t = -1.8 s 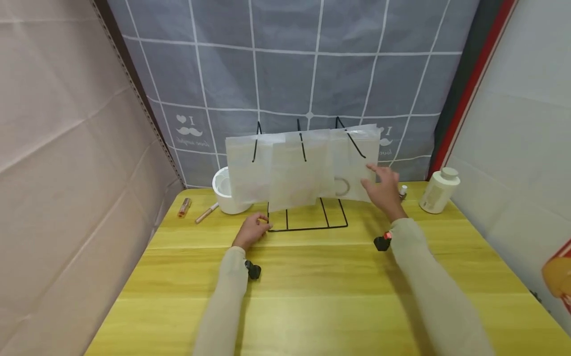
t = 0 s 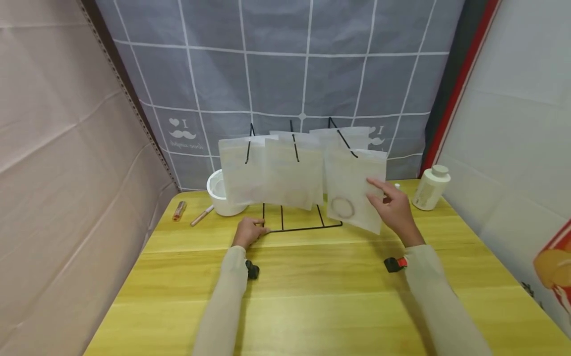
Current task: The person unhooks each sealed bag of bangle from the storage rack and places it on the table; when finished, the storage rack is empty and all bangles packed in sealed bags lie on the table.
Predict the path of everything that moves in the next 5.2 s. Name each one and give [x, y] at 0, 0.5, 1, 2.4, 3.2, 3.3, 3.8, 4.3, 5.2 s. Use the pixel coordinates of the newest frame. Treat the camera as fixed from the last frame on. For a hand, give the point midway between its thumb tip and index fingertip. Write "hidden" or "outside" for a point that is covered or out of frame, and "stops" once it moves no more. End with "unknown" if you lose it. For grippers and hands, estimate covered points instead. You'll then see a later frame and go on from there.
sealed bag with brown bangle: [356, 190] [404, 207] [457, 264] [457, 262] [465, 263] stops
sealed bag with white bangle: [342, 143] [342, 143] [342, 143] [342, 143] [342, 143] [342, 143] [341, 164] [338, 167] [347, 188]
right hand: [369, 187] [426, 199] [467, 252] [472, 251] [375, 194] [368, 185] [354, 160] [345, 157] [363, 181]

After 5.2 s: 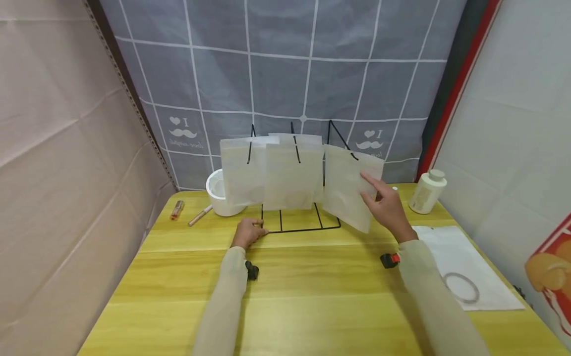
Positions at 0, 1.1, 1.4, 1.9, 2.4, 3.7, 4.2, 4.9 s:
sealed bag with white bangle: [351, 188] [402, 264] [404, 265] [402, 265] [403, 265] [409, 253] stops
sealed bag with pink bangle: [293, 177] [293, 177] [293, 177] [293, 177] [293, 177] [293, 177] [292, 181] [301, 188]
right hand: [363, 184] [409, 245] [411, 249] [409, 253] [411, 251] [315, 176] [307, 179] [315, 183]

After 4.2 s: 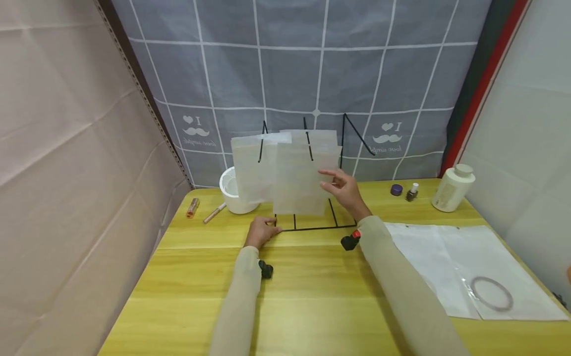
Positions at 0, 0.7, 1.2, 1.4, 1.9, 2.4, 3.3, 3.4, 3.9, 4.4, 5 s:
sealed bag with pink bangle: [305, 179] [314, 187] [320, 195] [326, 199] [357, 265] [368, 274] stops
sealed bag with blue-gray bangle: [312, 138] [312, 138] [312, 138] [312, 138] [312, 138] [312, 138] [312, 138] [312, 138] [312, 138] [312, 138] [308, 168]
right hand: [321, 177] [328, 182] [335, 189] [342, 194] [377, 237] [379, 251] [378, 257] [378, 257] [370, 229] [337, 182] [315, 167]

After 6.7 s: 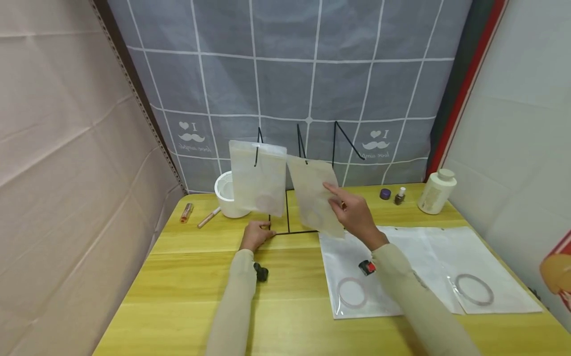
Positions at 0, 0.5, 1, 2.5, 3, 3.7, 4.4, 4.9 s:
sealed bag with blue-gray bangle: [316, 195] [323, 222] [313, 279] [303, 278] stops
left hand: [272, 229] [272, 229] [273, 229] [273, 229] [273, 229] [242, 193] [247, 181] [250, 179]
right hand: [326, 194] [337, 223] [324, 256] [347, 222] stops

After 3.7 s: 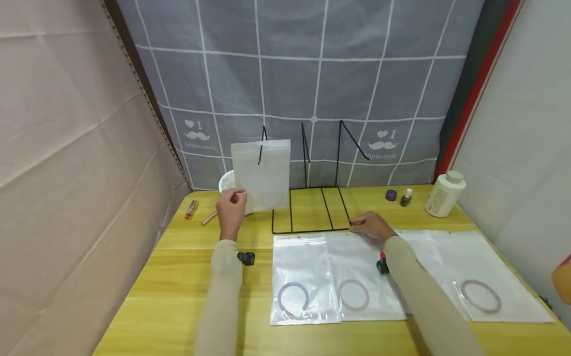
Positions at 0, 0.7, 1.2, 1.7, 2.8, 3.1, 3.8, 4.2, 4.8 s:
sealed bag with pale pink bangle: [261, 177] [263, 178] [264, 181] [262, 185] [258, 203] [254, 209] [246, 279] stops
left hand: [245, 192] [249, 180] [253, 178] [248, 183] [240, 194] [236, 202] [229, 263] [232, 269] [229, 270]

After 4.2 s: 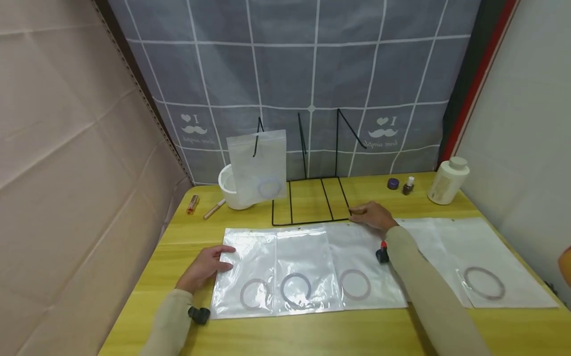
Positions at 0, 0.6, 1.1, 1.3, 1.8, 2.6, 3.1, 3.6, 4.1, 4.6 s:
sealed bag with lavender bangle: [259, 166] [259, 166] [259, 166] [259, 166] [258, 169] [260, 175] [260, 187] [255, 196] [222, 234] [197, 277]
left hand: [232, 263] [230, 264] [238, 234] [238, 207] [244, 169] [247, 169] [245, 182] [240, 190] [202, 221] [187, 260]

